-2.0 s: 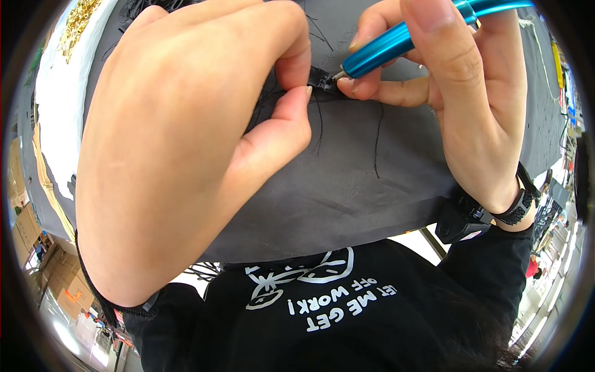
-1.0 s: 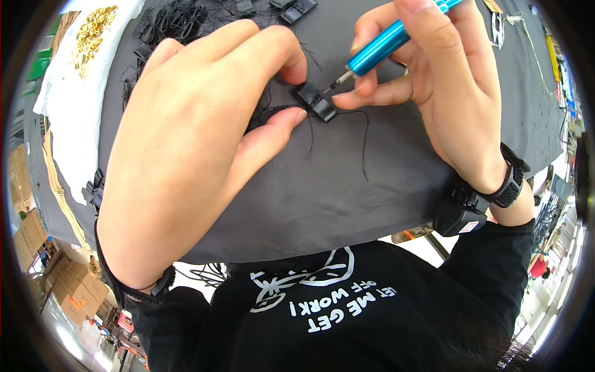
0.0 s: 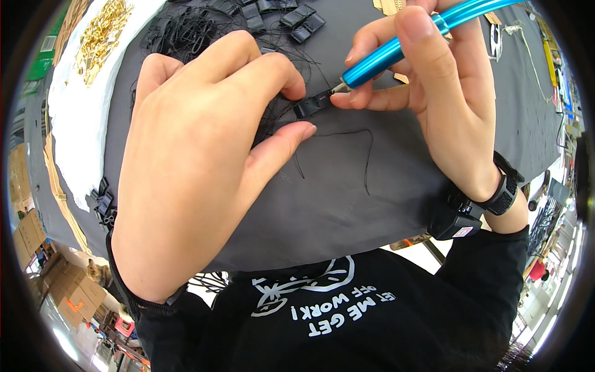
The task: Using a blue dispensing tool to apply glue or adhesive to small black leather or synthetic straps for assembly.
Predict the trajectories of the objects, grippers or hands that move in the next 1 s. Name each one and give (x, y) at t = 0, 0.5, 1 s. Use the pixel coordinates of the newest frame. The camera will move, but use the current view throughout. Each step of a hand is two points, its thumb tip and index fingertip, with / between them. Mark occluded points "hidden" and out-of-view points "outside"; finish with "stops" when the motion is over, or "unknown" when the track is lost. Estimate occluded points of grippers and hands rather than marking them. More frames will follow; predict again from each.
blue pen-shaped tool: (402, 47) (415, 55) (399, 75)
small black strap bow: (313, 104) (339, 102) (314, 132)
left hand: (282, 127)/(274, 100) (284, 112)/(266, 108) (262, 140)/(238, 137)
right hand: (401, 12)/(396, 15) (422, 20)/(408, 16) (419, 47)/(399, 30)

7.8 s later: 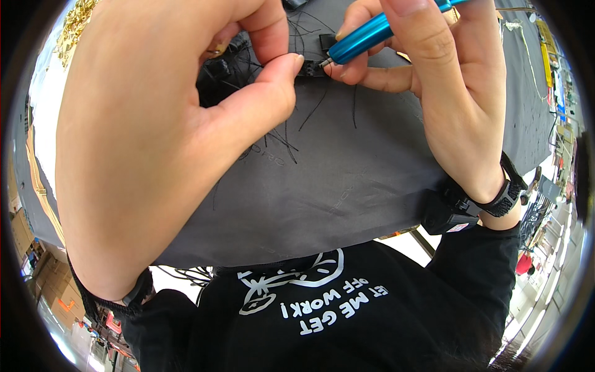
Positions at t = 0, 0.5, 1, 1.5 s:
blue pen-shaped tool: hidden hidden (413, 35) (449, 15)
small black strap bow: (312, 69) (304, 77) (294, 87) (294, 87)
left hand: (253, 69)/(223, 59) (198, 111)/(187, 94) (255, 47)/(239, 21) (270, 13)/outside

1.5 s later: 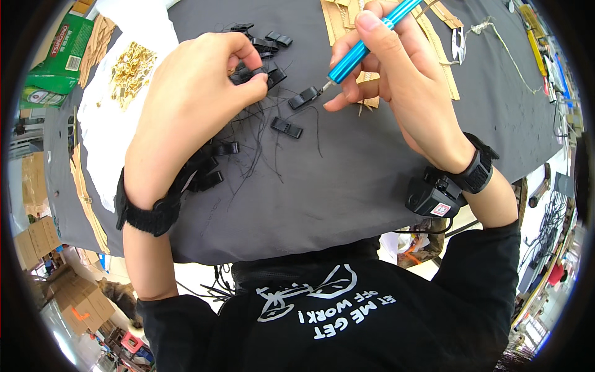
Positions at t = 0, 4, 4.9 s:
blue pen-shaped tool: (367, 44) hidden (393, 48)
small black strap bow: hidden (318, 112) (330, 118)
left hand: (256, 77)/(241, 61) (285, 117)/(284, 102) (310, 123)/(307, 103)

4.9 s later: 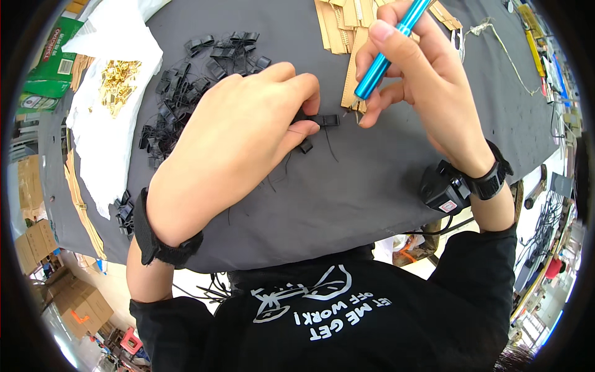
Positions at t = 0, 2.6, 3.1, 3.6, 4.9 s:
blue pen-shaped tool: (390, 51) (367, 72) (370, 72) (365, 65) (346, 80)
small black strap bow: (323, 120) (326, 122) (328, 102) stops
small black strap bow: hidden (284, 126) (305, 121) (305, 119) (303, 124)
left hand: (303, 127)/(299, 107) (212, 131)/(209, 114) (277, 147)/(270, 128) (288, 140)/(284, 104) (279, 123)/(268, 114)
right hand: (372, 31)/(375, 34) (350, 44)/(359, 43) (360, 46)/(358, 54) (358, 39)/(364, 38) (343, 52)/(352, 39)

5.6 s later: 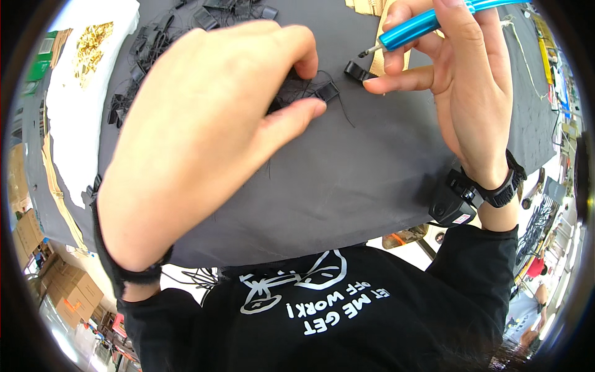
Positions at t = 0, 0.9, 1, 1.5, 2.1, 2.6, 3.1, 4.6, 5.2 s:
blue pen-shaped tool: (432, 20) (408, 57) (406, 63) (389, 70) (389, 74) (385, 75) (384, 75) (430, 21) (410, 16)
small black strap bow: (324, 94) (324, 94) (328, 114) (328, 113) (332, 113) (330, 114) (324, 114) (311, 124) (311, 124)
left hand: (301, 106)/(296, 75) (285, 129)/(294, 81) (288, 133)/(296, 81) (281, 132)/(276, 116) (278, 132)/(273, 112) (285, 139)/(280, 117) (266, 125)/(259, 106) (288, 70)/(301, 47) (300, 68)/(317, 44)
right hand: outside (425, 3)/(419, 12) (421, 8)/(415, 16) (408, 18)/(405, 20) (405, 20)/(402, 18) (401, 21)/(398, 19) (400, 23)/(392, 17) outside outside

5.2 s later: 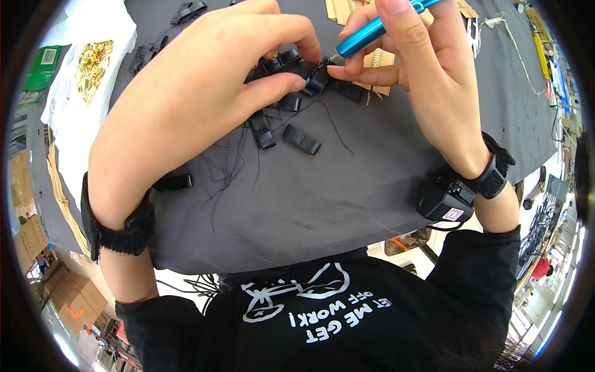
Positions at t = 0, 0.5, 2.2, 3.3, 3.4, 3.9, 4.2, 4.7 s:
blue pen-shaped tool: (386, 23) (380, 25) (369, 32) (435, 21) (445, 16) (430, 28) (424, 33) (386, 47)
small black strap bow: (317, 78) (316, 76) (317, 75) (311, 68) stops
small black strap bow: hidden hidden hidden (316, 109) (305, 110) (299, 98) (326, 107) (317, 107)
left hand: (284, 84)/(298, 59) (283, 75)/(276, 61) (281, 71)/(274, 59) (296, 122)/(306, 104) (290, 140)/(305, 108) (272, 112)/(283, 78) (291, 123)/(307, 93) (277, 100)/(290, 85)
right hand: outside outside outside outside outside outside outside (379, 6)/(383, 12)

